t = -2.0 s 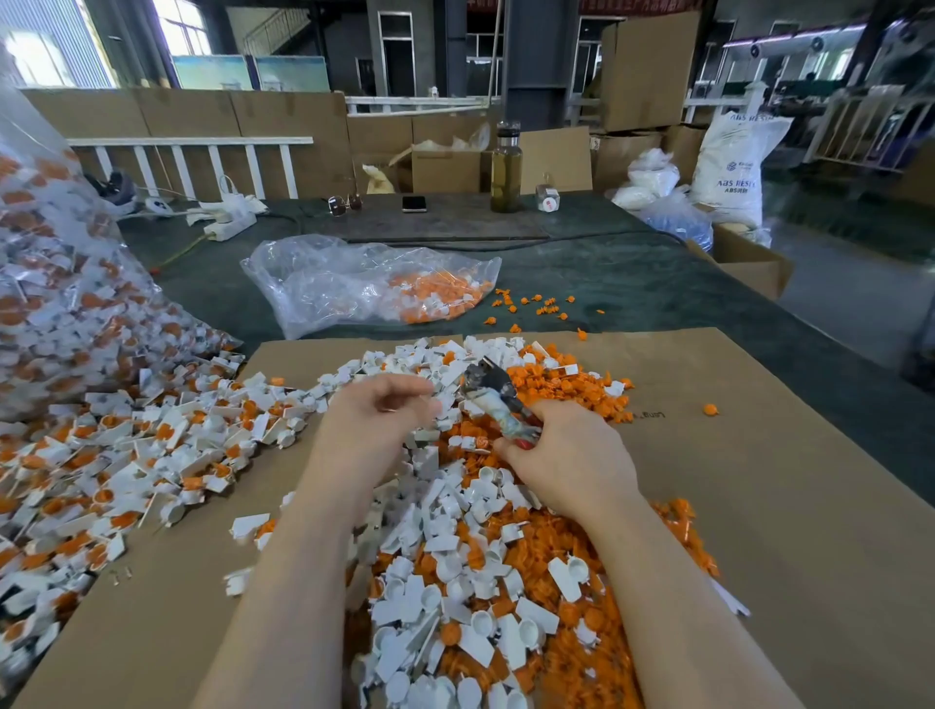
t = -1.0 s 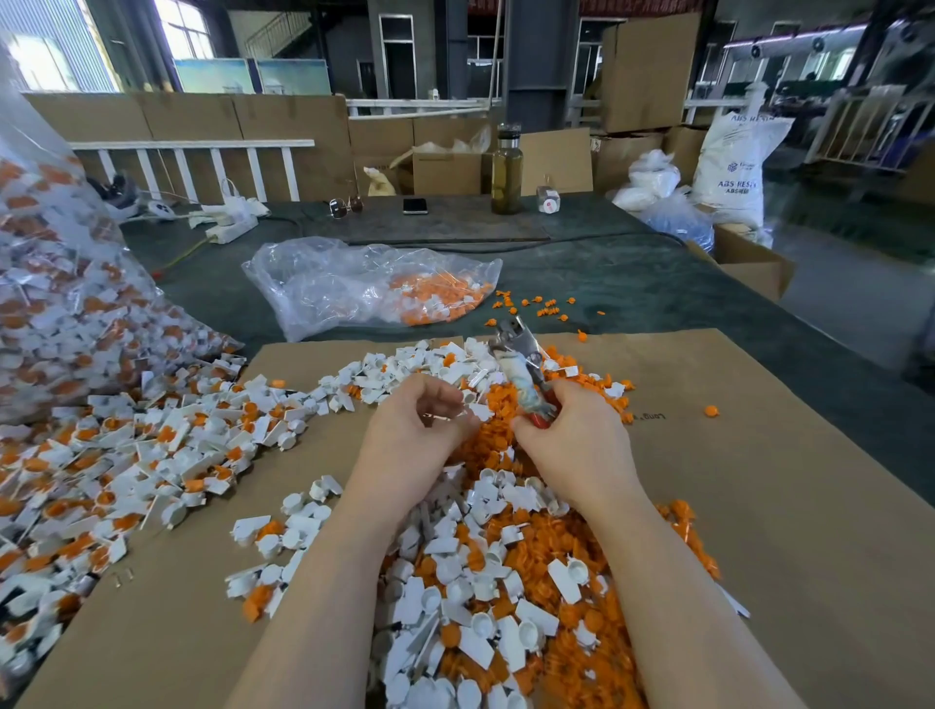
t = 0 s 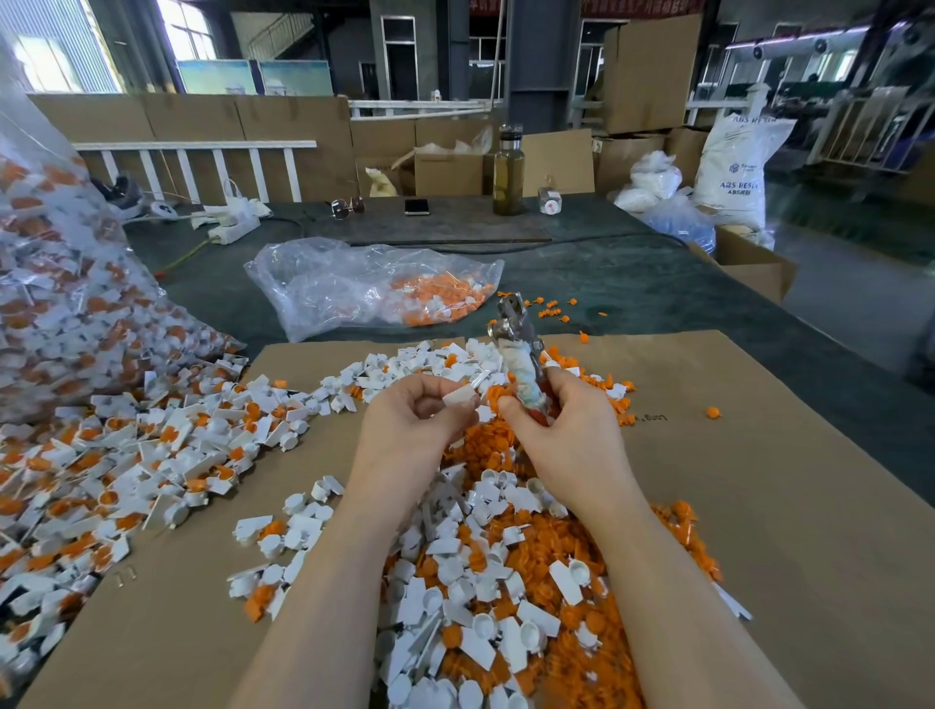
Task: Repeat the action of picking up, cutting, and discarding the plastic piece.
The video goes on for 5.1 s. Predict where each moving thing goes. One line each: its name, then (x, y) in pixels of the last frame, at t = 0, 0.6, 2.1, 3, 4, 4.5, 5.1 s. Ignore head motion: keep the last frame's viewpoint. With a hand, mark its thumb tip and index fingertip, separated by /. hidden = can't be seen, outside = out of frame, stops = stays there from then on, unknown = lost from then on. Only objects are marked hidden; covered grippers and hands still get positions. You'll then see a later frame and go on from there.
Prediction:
metal pliers with taped handle: (522, 358) (515, 358) (509, 363) (491, 408) (509, 390) (531, 392) (496, 404)
white and orange plastic piece: (460, 395) (468, 395) (485, 398) (439, 376) (307, 370) (279, 386) hidden
left hand: (473, 400)/(467, 393) (472, 394)/(460, 402) (487, 394)/(476, 394) (442, 376)/(443, 376) (310, 376)/(316, 375) (243, 387)/(245, 382) (429, 430)/(432, 410)
right hand: (499, 393)/(511, 398) (493, 396)/(509, 404) (493, 406)/(502, 407) (492, 464)/(490, 455) (514, 432)/(513, 430) (533, 425)/(547, 434) (502, 436)/(511, 418)

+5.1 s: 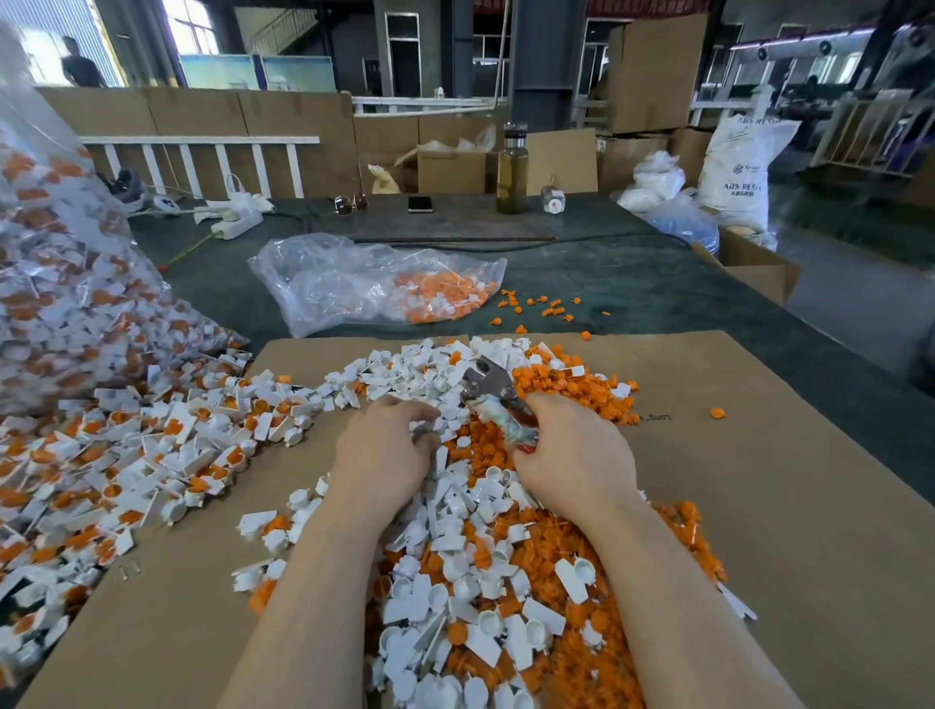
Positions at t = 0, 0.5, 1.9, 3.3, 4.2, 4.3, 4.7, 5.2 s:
metal pliers with taped handle: (501, 402) (524, 376) (532, 356) (534, 355) (530, 358) (526, 365) (499, 399) (495, 400)
white and orange plastic piece: (422, 427) (439, 401) (471, 394) (501, 391) (473, 381) (470, 379) (448, 370) (445, 368)
left hand: (434, 427)/(436, 407) (443, 396)/(435, 389) (472, 391)/(474, 391) (507, 394)/(507, 396) (473, 383)/(465, 385) (470, 381)/(460, 382) (453, 375)/(448, 374) (449, 372)/(449, 373)
right hand: (506, 434)/(515, 416) (518, 415)/(524, 400) (507, 394)/(520, 386) (504, 390)/(527, 401) (510, 396)/(512, 388) (508, 404)/(509, 393) (485, 450)/(489, 432) (507, 453)/(497, 449)

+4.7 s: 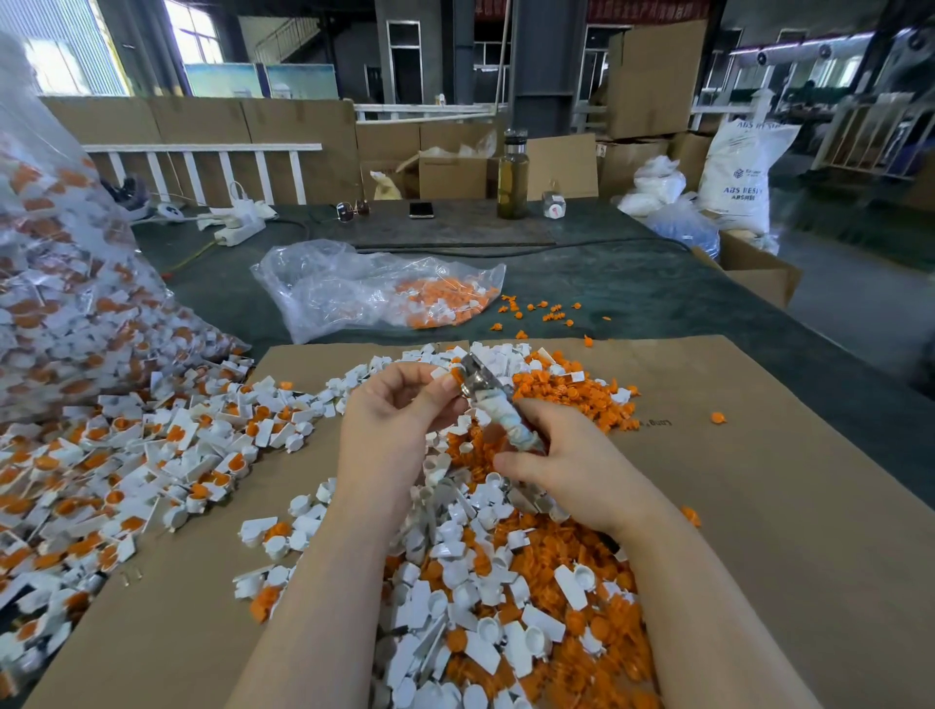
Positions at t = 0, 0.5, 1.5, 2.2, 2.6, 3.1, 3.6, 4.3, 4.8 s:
metal pliers with taped handle: (498, 405) (494, 406) (540, 375) (481, 401) (478, 399) (517, 382) (528, 364) (552, 349) (553, 345)
white and orange plastic piece: hidden hidden hidden hidden hidden hidden hidden (483, 414) (480, 389)
left hand: (452, 381)/(447, 381) (449, 378)/(448, 379) (223, 409)/(232, 392) (504, 441)/(500, 414) (506, 418)/(489, 394) (484, 444)/(487, 431) (497, 430)/(480, 410) (495, 415)/(481, 414) (477, 398)/(481, 378)
right hand: (485, 456)/(489, 438) (507, 458)/(496, 454) (535, 414)/(542, 421) (500, 458)/(507, 441) (500, 438)/(489, 391) (519, 419)/(522, 415) (500, 404)/(503, 418) (515, 392)/(516, 384) (514, 386)/(515, 388)

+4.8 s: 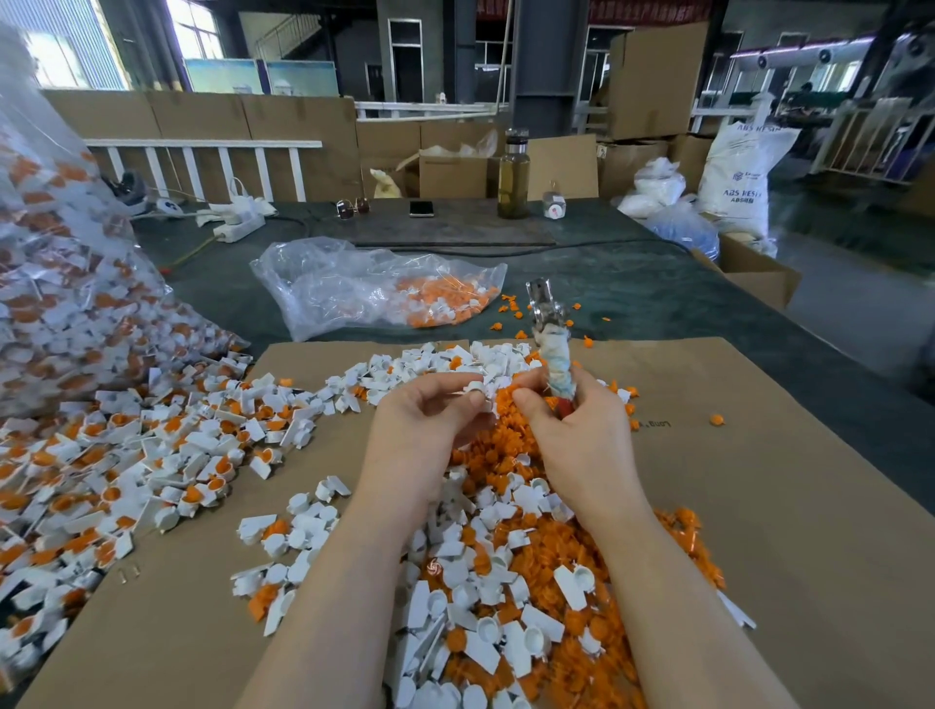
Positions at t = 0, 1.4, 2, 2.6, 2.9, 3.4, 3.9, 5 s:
metal pliers with taped handle: (554, 345) (542, 352) (538, 352) (511, 363) (519, 378) (498, 405) (494, 402) (539, 372)
white and orange plastic piece: (481, 389) (493, 391) (498, 395) (478, 391) (459, 378) (448, 375) (443, 373) hidden
left hand: (477, 398)/(481, 378) (502, 405)/(486, 400) (506, 404)/(500, 402) (481, 390)/(472, 393) (458, 384)/(452, 382) (452, 382)/(448, 378) (448, 379)/(444, 376) (267, 353)/(276, 351)
right hand: (515, 386)/(515, 388) (509, 384)/(519, 388) (507, 390)/(517, 394) (500, 405)/(495, 396) (507, 424)/(499, 418) (498, 454)/(489, 429) (512, 448)/(499, 453) (539, 411)/(533, 410)

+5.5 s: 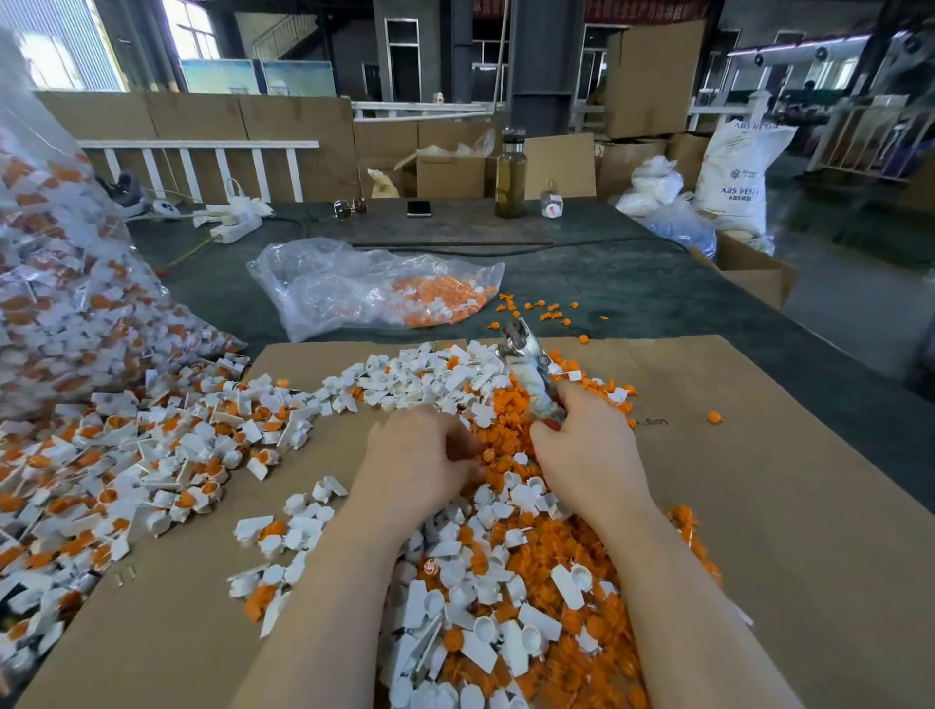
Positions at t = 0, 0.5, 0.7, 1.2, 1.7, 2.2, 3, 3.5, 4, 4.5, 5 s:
metal pliers with taped handle: (532, 373) (507, 379) (501, 379) (514, 367) (519, 365) (523, 360) (519, 356) (520, 356) (515, 361) (511, 361) (501, 404)
white and orange plastic piece: hidden hidden hidden hidden hidden (459, 387) (467, 394) (478, 393) (486, 394) (478, 394) (452, 380)
left hand: (489, 459)/(484, 447) (478, 409)/(476, 406) (480, 410)/(477, 399) (452, 430)/(427, 436) (453, 447)/(437, 449) (460, 388)/(460, 374) (478, 408)/(463, 386) (493, 403)/(480, 400) (493, 406)/(481, 403) (477, 391)/(469, 399) (448, 377)/(448, 382)
right hand: (536, 414)/(533, 414) (498, 412)/(502, 412) (484, 413)/(494, 417) (500, 405)/(507, 405) (508, 405)/(514, 390) (506, 399)/(512, 391) (496, 391)/(507, 385) (497, 390)/(512, 389) (494, 394)/(509, 391) (497, 401)/(498, 393) (495, 449)/(495, 438)

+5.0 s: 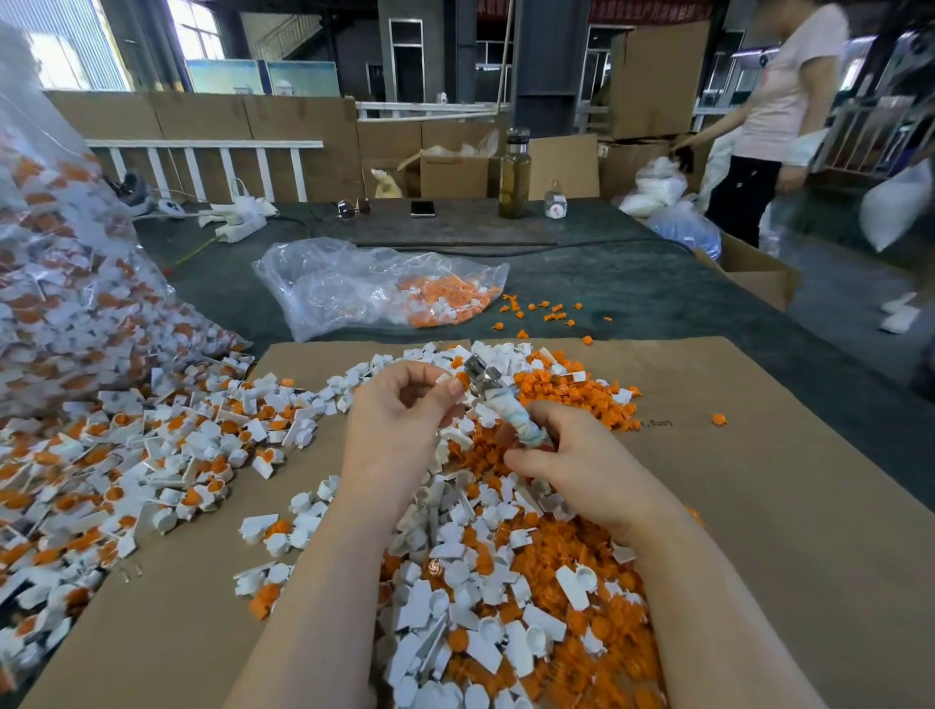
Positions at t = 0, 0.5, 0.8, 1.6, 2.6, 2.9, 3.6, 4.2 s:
metal pliers with taped handle: (505, 405) (502, 408) (501, 408) (530, 385) (525, 386) (524, 384) (520, 371) (529, 370)
left hand: (453, 378)/(453, 382) (450, 382)/(453, 381) (448, 380)/(452, 381) (233, 403)/(242, 387) (497, 462)/(487, 449) (490, 431)/(486, 423) (497, 430)/(484, 411) (455, 449)/(462, 452)
right hand: (500, 450)/(499, 438) (516, 455)/(496, 451) (517, 454)/(501, 456) (534, 423)/(532, 427) (535, 430)/(538, 434) (522, 422)/(525, 422) (494, 410)/(501, 407) (509, 405)/(512, 391)

